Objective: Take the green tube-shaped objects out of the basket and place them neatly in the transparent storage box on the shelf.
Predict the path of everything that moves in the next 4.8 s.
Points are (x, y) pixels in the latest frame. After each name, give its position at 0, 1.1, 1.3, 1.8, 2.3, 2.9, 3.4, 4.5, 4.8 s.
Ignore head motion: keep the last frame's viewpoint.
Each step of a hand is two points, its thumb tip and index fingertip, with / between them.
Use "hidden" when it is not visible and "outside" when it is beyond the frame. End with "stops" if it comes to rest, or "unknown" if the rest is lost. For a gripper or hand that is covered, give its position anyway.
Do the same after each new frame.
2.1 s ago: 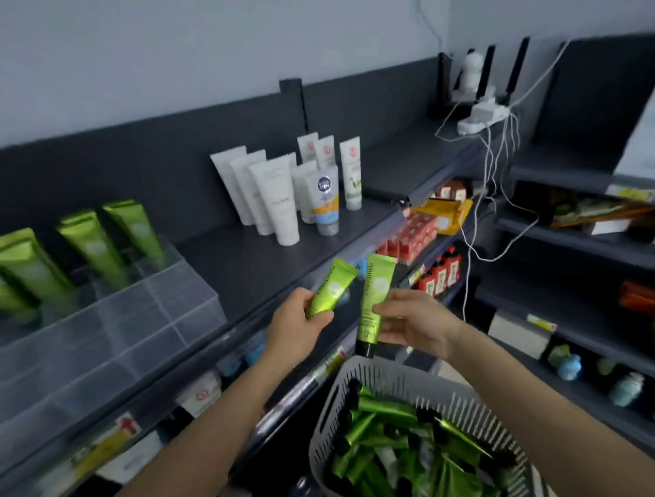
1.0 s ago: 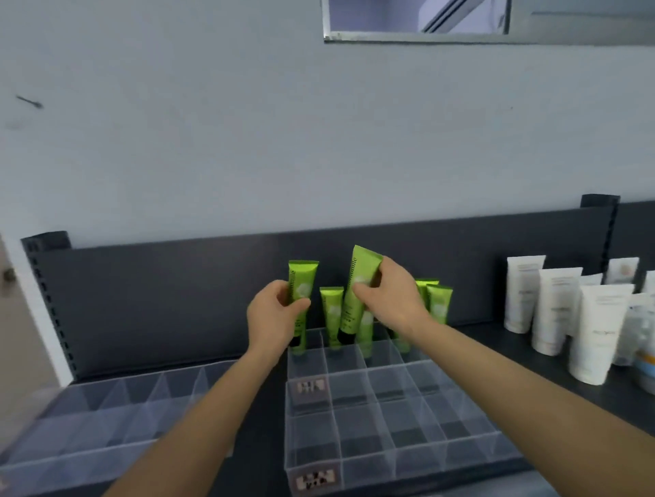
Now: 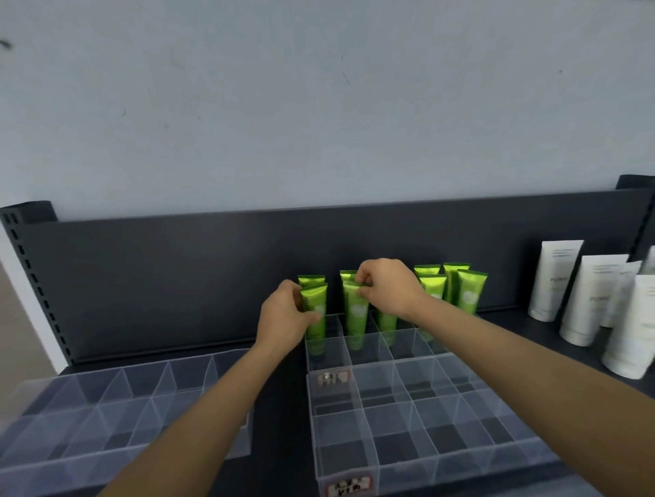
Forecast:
green tube with black cap: (315, 318) hidden hidden hidden hidden hidden hidden (329, 318) (329, 318)
green tube with black cap: (355, 313) hidden hidden hidden hidden hidden hidden (369, 311) (369, 311)
green tube with black cap: hidden hidden hidden outside outside outside outside (480, 305) (453, 317)
green tube with black cap: hidden hidden hidden hidden outside outside outside (540, 301) (499, 314)
left hand: (321, 312)/(306, 293) outside outside outside outside outside outside (476, 295)/(457, 298) (456, 308)/(435, 301)
right hand: (358, 287)/(357, 280) outside outside outside outside outside outside (549, 278)/(545, 266) (506, 293)/(497, 283)

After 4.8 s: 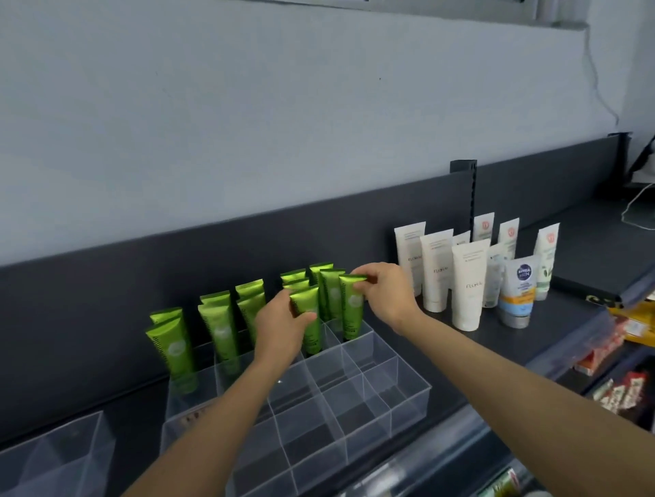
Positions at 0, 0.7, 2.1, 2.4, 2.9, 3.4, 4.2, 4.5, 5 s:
green tube with black cap: hidden hidden outside outside outside outside (560, 404) (449, 351) (242, 330)
green tube with black cap: hidden hidden outside outside outside outside (643, 418) (510, 336) (345, 310)
left hand: (315, 309)/(297, 306) (322, 300)/(298, 268) outside outside outside outside (581, 382)/(556, 377) (468, 324)/(438, 320) (266, 307)/(247, 310)
right hand: (356, 285)/(349, 277) (358, 294)/(364, 264) outside outside outside outside outside (497, 391)/(483, 359) (320, 334)/(329, 318)

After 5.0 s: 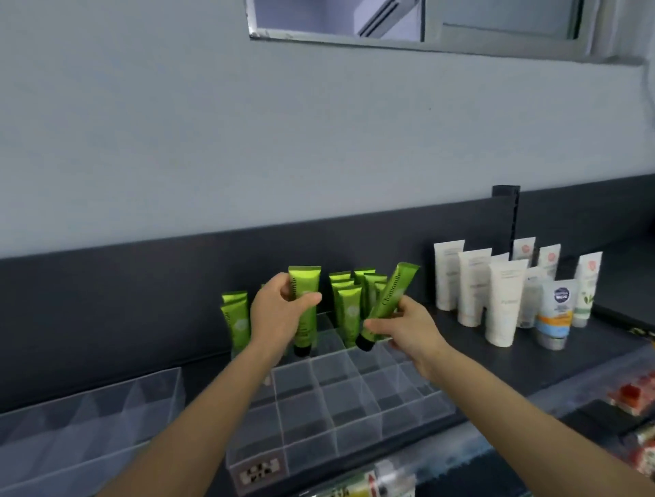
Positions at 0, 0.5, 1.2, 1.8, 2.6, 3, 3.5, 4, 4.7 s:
green tube with black cap: (304, 308) (282, 321) (296, 342) (286, 332) (277, 326) stops
green tube with black cap: (388, 304) (326, 319) (315, 313) (310, 320) stops
left hand: (322, 295)/(306, 295) (294, 309)/(280, 295) (278, 311)/(290, 300) (292, 325)/(283, 325) (291, 315)/(294, 299) (495, 396)/(478, 380) outside outside outside
right hand: (365, 323)/(373, 311) (313, 335)/(334, 323) (316, 336)/(324, 319) (308, 331)/(321, 320) (345, 329)/(352, 304) (530, 398)/(527, 381) outside outside outside

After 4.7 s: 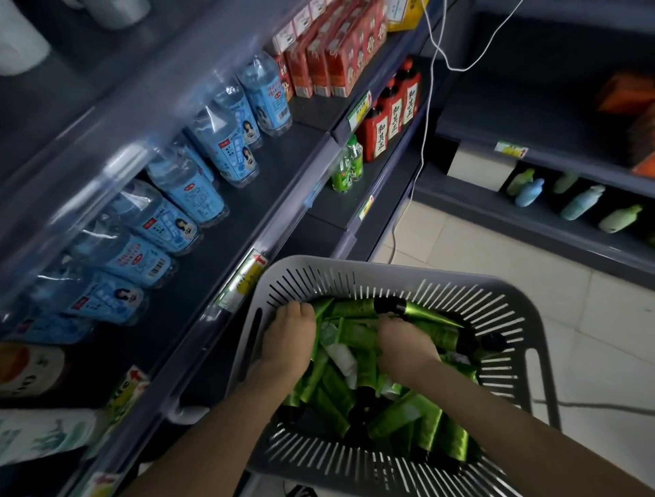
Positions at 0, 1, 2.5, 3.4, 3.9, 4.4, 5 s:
green tube with black cap: (315, 326) (211, 266) hidden hidden hidden hidden hidden
green tube with black cap: (360, 334) (267, 260) hidden hidden hidden hidden hidden
green tube with black cap: hidden hidden hidden hidden hidden (237, 464) (307, 383)
left hand: (307, 320)/(304, 312) (252, 288)/(220, 255) unknown
right hand: (391, 352)/(382, 329) (266, 290)/(262, 269) unknown

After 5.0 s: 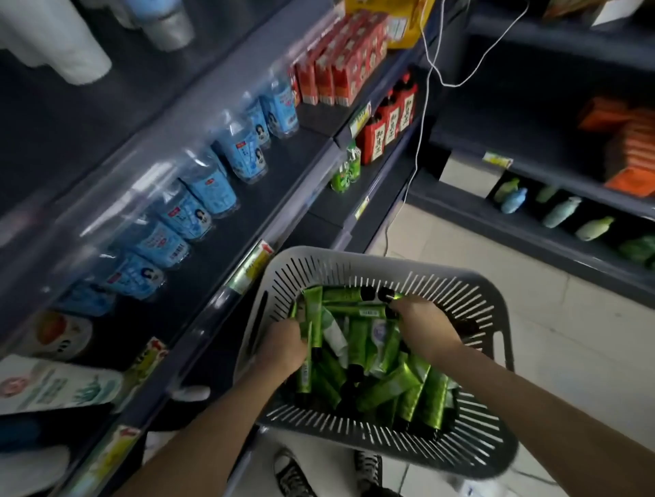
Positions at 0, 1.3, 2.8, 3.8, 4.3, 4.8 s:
green tube with black cap: (305, 359) (219, 240) hidden hidden hidden hidden
green tube with black cap: (390, 343) (295, 237) hidden hidden hidden hidden
left hand: (307, 335)/(302, 342) (250, 235)/(239, 224) unknown
right hand: (406, 322)/(392, 314) (304, 272)/(321, 253) outside outside (260, 271)/(273, 220) (373, 317)/(371, 294)

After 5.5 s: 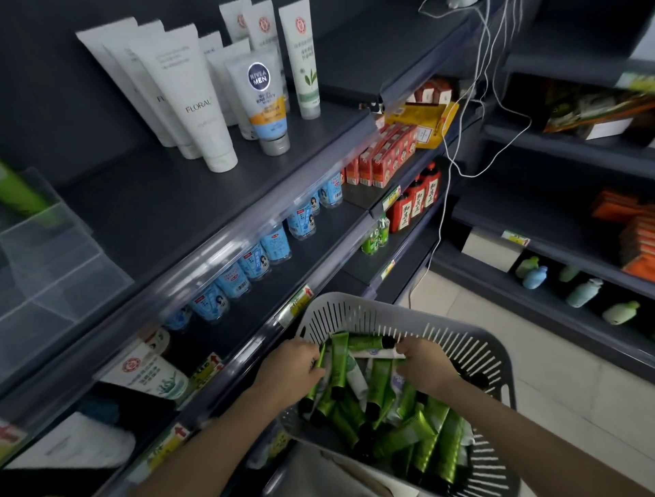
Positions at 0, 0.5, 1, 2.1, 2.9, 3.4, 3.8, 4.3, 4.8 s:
green tube with black cap: (339, 364) (339, 360) (339, 360) (340, 361) (338, 284) (84, 141) outside outside hidden
green tube with black cap: (378, 386) (378, 386) (376, 387) (376, 372) (364, 294) (40, 132) outside outside outside
left hand: (323, 362)/(316, 356) (337, 368)/(330, 366) (338, 371)/(331, 362) (339, 385)/(339, 374) (342, 316)/(332, 292) (81, 140)/(64, 161) outside outside outside
right hand: (404, 369)/(397, 350) (399, 375)/(398, 374) (383, 372)/(381, 372) (386, 384)/(385, 384) (358, 307)/(362, 298) (84, 150)/(87, 140) outside outside (8, 194)/(20, 154)

